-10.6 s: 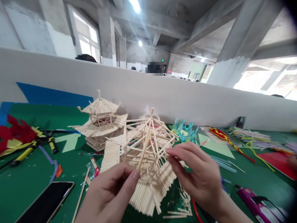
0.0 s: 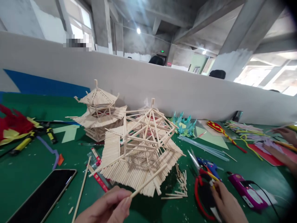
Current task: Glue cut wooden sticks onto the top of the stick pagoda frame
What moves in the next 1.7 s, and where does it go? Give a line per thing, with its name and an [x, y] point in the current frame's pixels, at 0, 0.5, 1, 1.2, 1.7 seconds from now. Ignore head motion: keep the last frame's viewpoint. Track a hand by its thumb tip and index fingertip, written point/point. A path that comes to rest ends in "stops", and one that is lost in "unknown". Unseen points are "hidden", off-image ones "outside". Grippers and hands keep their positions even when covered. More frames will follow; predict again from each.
wooden stick: hidden [155, 171] [174, 194] stops
shears with red and yellow handles: [204, 185] [195, 193] [182, 205] [175, 211] [176, 212]

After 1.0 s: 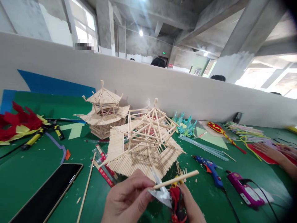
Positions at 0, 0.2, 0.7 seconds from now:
shears with red and yellow handles: [181, 198] [175, 203] [176, 203]

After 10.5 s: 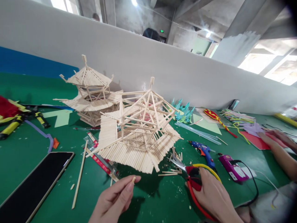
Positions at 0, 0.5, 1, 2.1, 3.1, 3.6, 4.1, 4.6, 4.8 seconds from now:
wooden stick: hidden hidden [158, 146] [144, 104] [146, 104] [145, 104] [145, 105] [144, 103] [144, 103]
shears with red and yellow handles: [195, 177] [189, 168] [182, 146] [182, 146] [182, 146] [182, 146] hidden hidden hidden
right hand: [192, 179]/[196, 176] [193, 167]/[196, 159] [159, 145]/[153, 147] [148, 92]/[151, 101] [149, 94]/[152, 104] [148, 94]/[152, 103] [147, 94]/[151, 103] [145, 97]/[151, 101] [145, 98]/[153, 99]

